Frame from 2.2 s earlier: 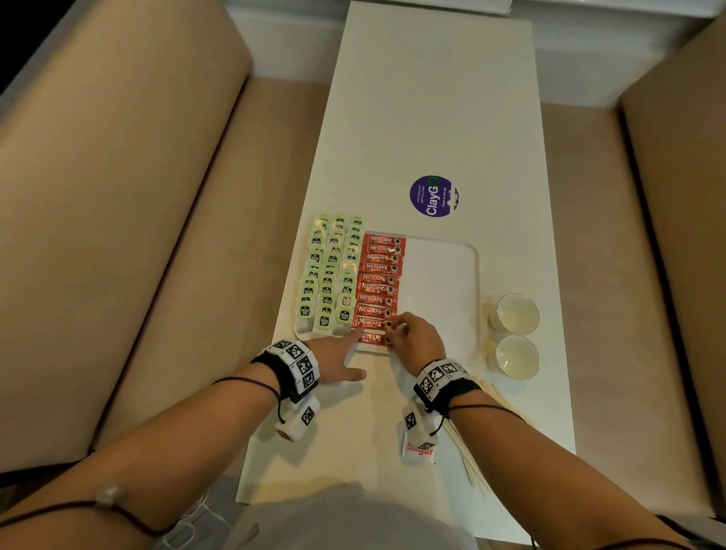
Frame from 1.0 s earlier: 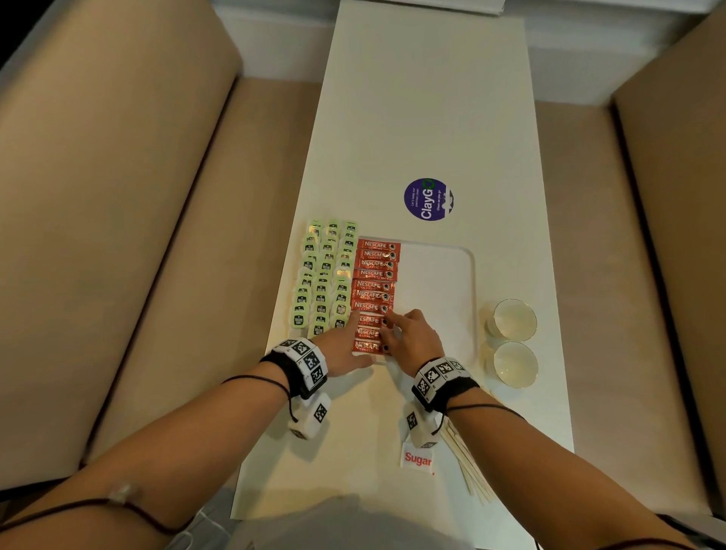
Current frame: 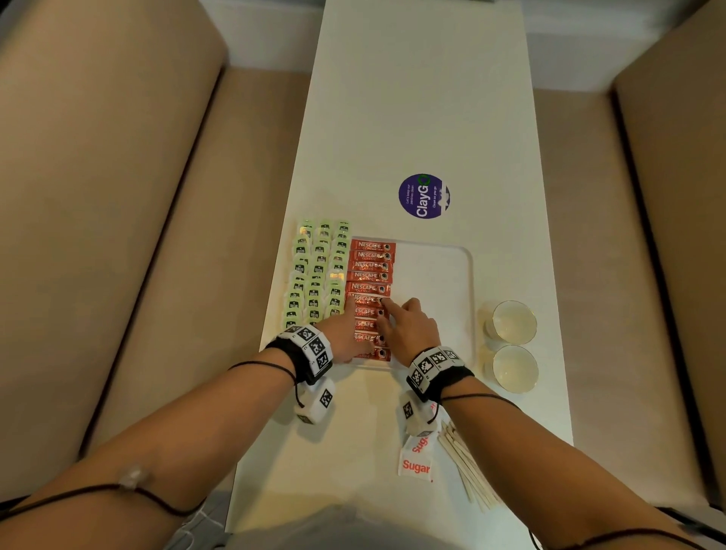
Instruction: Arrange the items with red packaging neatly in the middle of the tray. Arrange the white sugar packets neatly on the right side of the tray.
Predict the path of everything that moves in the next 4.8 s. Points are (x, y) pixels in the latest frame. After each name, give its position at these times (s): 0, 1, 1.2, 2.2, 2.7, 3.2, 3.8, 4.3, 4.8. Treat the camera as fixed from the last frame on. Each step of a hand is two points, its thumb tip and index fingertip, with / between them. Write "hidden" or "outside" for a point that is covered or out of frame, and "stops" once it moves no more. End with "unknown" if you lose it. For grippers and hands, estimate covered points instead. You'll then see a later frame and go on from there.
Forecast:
white sugar packet: hidden hidden hidden hidden (446, 394) (444, 403) (444, 401) (429, 392) (421, 385)
left hand: (371, 347)/(355, 292) (381, 318)/(355, 265) (384, 320)/(360, 267) (386, 379)/(384, 356) (432, 427)/(414, 397) (424, 423)/(413, 413) (413, 400)/(408, 403) (414, 390)/(425, 391) (406, 382)/(417, 378)
right hand: (381, 312)/(384, 304) (382, 289)/(386, 276) (384, 289)/(388, 281) (439, 375)/(439, 345) (444, 413)/(460, 399) (440, 414)/(451, 397) (435, 409)/(430, 405) (420, 399)/(417, 405) (428, 386)/(425, 396)

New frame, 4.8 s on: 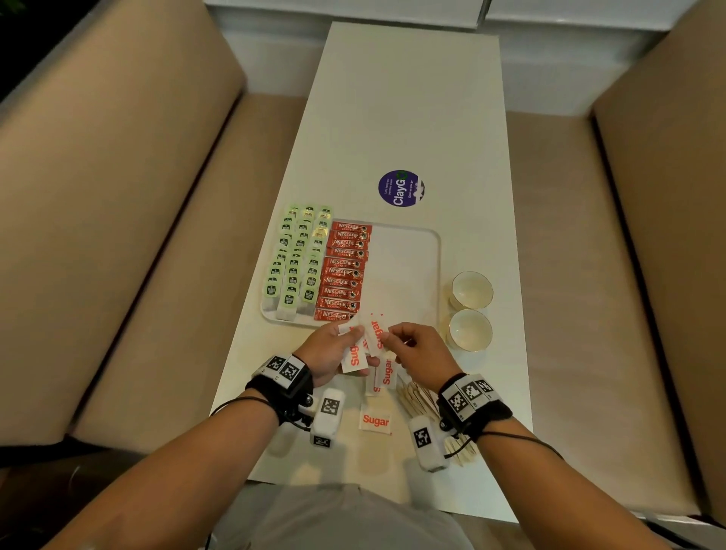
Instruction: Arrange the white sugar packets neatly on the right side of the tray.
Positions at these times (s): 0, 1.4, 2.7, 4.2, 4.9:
white sugar packet: (377, 331) (383, 248) (377, 236) stops
white sugar packet: hidden (344, 256) (349, 251) (397, 237) (394, 236)
left hand: (363, 327)/(374, 327) (342, 261)/(346, 259) (346, 256)/(349, 253) (347, 258)/(350, 257) (347, 261)/(350, 259)
right hand: (382, 331)/(380, 341) (388, 251)/(386, 258) (384, 241)/(390, 250) (409, 243)/(407, 253) (404, 242)/(406, 254)

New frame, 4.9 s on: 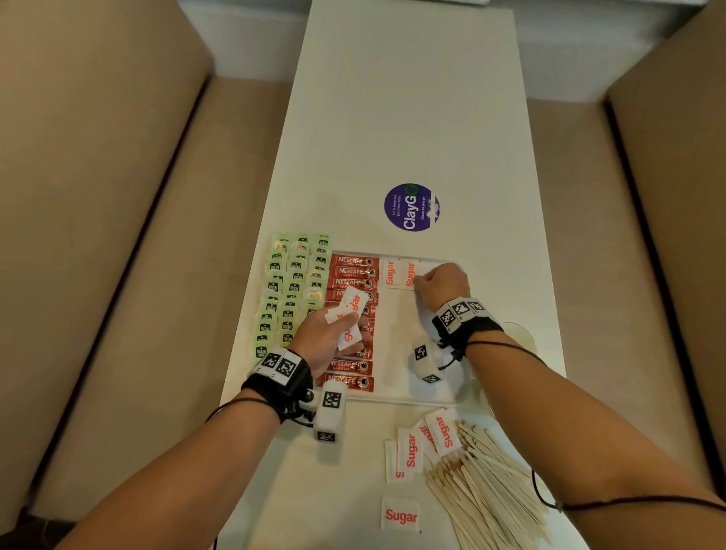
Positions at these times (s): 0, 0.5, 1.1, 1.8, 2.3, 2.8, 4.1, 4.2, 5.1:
white sugar packet: (355, 301) (362, 302) (368, 310) (393, 299) (389, 294) stops
white sugar packet: hidden hidden (348, 327) (349, 331) (350, 328) (358, 318) (411, 294) stops
white sugar packet: hidden hidden hidden hidden hidden (342, 321) (350, 325) (350, 325) (360, 325)
left hand: (355, 314)/(358, 309) (359, 317)/(365, 309) (360, 320)/(364, 316) (359, 322)/(368, 316) (351, 330)/(363, 317) (361, 324)/(365, 316) (358, 323)/(362, 320) (357, 323)/(362, 320) (360, 329)/(365, 321)
right hand: (420, 279)/(425, 297) (380, 285)/(380, 294) (380, 299)/(380, 295) (406, 299)/(410, 317) (401, 294)/(401, 307) (393, 286)/(397, 305) (420, 290)/(422, 308) (419, 290)/(420, 306) (377, 314)/(377, 326)

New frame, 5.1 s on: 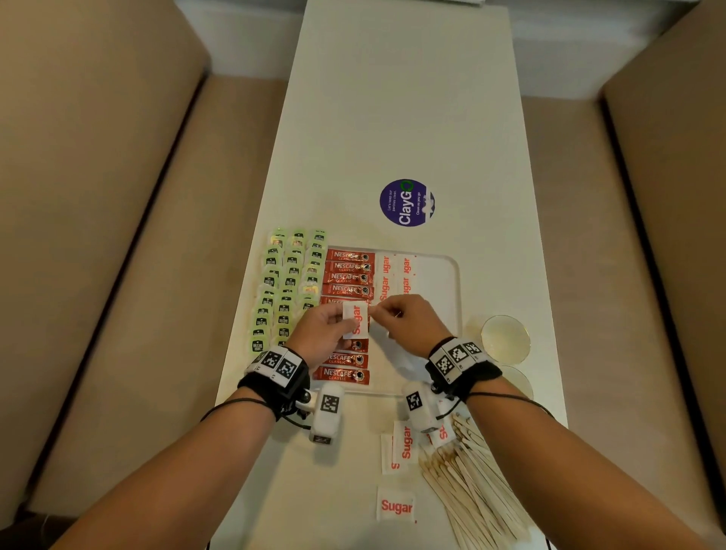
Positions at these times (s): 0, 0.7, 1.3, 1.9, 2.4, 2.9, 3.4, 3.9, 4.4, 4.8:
white sugar packet: (355, 319) (387, 312) stops
white sugar packet: (441, 430) (441, 430) (441, 430) (441, 430) (441, 430) (430, 435) (421, 424) (413, 396) (395, 387) (402, 363)
white sugar packet: (406, 442) (406, 442) (406, 442) (406, 442) (406, 442) (399, 448) (368, 425) (371, 384) (355, 372) (346, 359)
left hand: (355, 322)/(360, 314) (354, 343)/(359, 336) (345, 354)/(351, 347) (372, 410)/(375, 400) (407, 442)/(397, 420) (394, 444)/(388, 443) (371, 409)/(375, 419) (397, 389)/(400, 382) (386, 374)/(386, 365) (375, 360)/(371, 354)
right hand: (372, 307)/(372, 320) (397, 307)/(396, 322) (392, 305)/(395, 318) (417, 364)/(423, 379) (429, 431)/(450, 412) (421, 443)/(437, 420) (410, 430)/(424, 434) (393, 403)/(403, 386) (406, 383)/(402, 386) (412, 366)/(409, 374)

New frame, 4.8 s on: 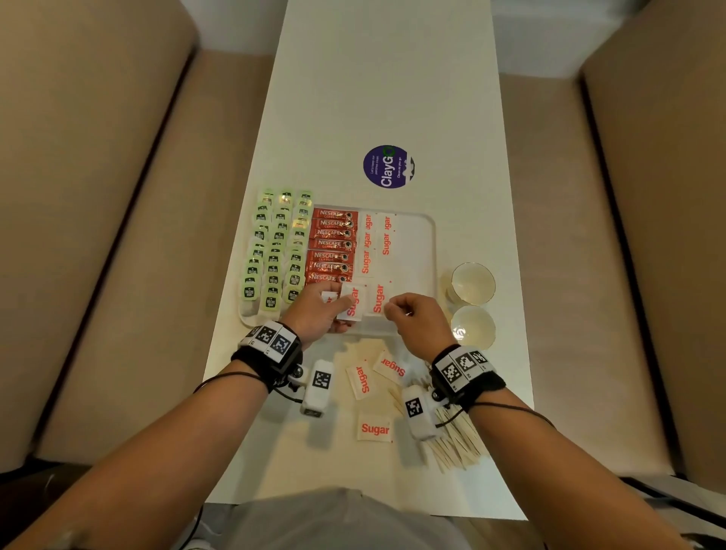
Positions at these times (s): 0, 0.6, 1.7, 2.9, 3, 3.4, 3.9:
white sugar packet: (379, 298) (387, 264) stops
white sugar packet: (353, 302) (348, 294) (342, 290) (365, 286) stops
white sugar packet: (329, 296) (325, 288) (317, 282) (307, 299) (310, 298) (321, 302) (336, 300)
left hand: (355, 297)/(352, 292) (348, 289)/(347, 286) (340, 284)/(338, 279) (310, 281)/(329, 286) (310, 280)/(328, 285) (324, 279)/(331, 280) (339, 298)/(345, 287)
right hand: (388, 304)/(386, 311) (402, 271)/(402, 283) (377, 265)/(379, 269) (372, 287)/(378, 304) (371, 287)/(376, 303) (367, 286)/(376, 303) (352, 292)/(350, 303)

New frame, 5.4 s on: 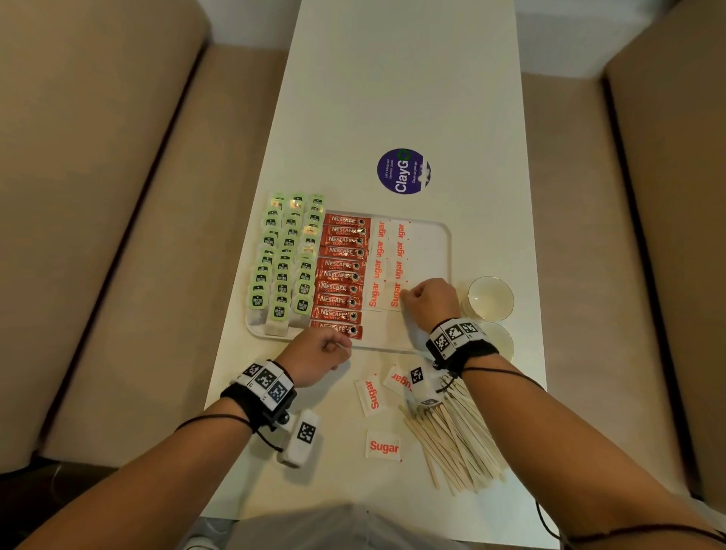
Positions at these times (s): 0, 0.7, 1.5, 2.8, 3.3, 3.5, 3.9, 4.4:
white sugar packet: (383, 447) (383, 447) (383, 447) (373, 447) (367, 427) (372, 412) (372, 356) (382, 327)
white sugar packet: (371, 395) (371, 396) (356, 382) (342, 402) (347, 408) (349, 394) (340, 360) (328, 342)
left hand: (348, 352)/(349, 349) (374, 398)/(367, 369) (365, 393)/(357, 392) (353, 419)/(354, 419) (358, 426)/(356, 422) (365, 411)/(349, 410) (359, 366)/(354, 367) (351, 356)/(353, 348)
right hand: (404, 292)/(412, 314) (395, 385)/(403, 368) (400, 377)/(401, 371) (378, 451)/(380, 431) (381, 417)/(376, 424) (375, 395)/(369, 398) (379, 367)/(385, 372) (391, 336)/(396, 354)

